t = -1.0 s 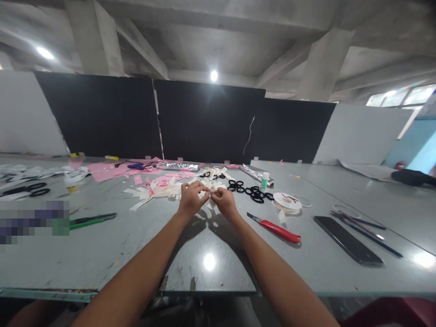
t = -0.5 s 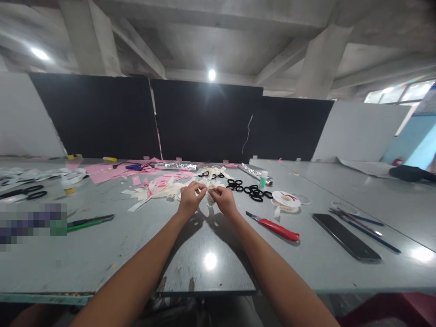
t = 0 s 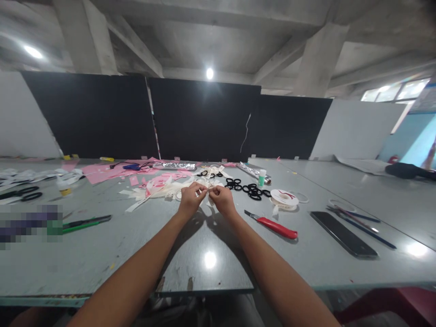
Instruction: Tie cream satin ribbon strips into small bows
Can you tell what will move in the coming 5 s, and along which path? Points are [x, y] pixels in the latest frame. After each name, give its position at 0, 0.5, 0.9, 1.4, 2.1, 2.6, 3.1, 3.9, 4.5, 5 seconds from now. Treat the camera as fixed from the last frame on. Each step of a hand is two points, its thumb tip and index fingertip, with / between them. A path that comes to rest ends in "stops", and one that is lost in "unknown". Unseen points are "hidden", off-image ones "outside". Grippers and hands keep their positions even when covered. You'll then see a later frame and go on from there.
left hand: [207, 190]/[207, 191] [207, 188]/[207, 189] [207, 187]/[207, 189] [208, 188]/[208, 191] [208, 189]/[208, 190] [208, 190]/[208, 190] [206, 187]/[206, 189] [210, 191]/[211, 192] [204, 185]/[204, 189] [202, 183]/[203, 190]
right hand: [211, 192]/[211, 197] [212, 190]/[211, 195] [210, 188]/[208, 192] [211, 193]/[210, 195] [212, 191]/[212, 195] [211, 192]/[211, 194] [211, 188]/[212, 193] [216, 185]/[216, 186] [214, 188]/[213, 189] [208, 193]/[205, 194]

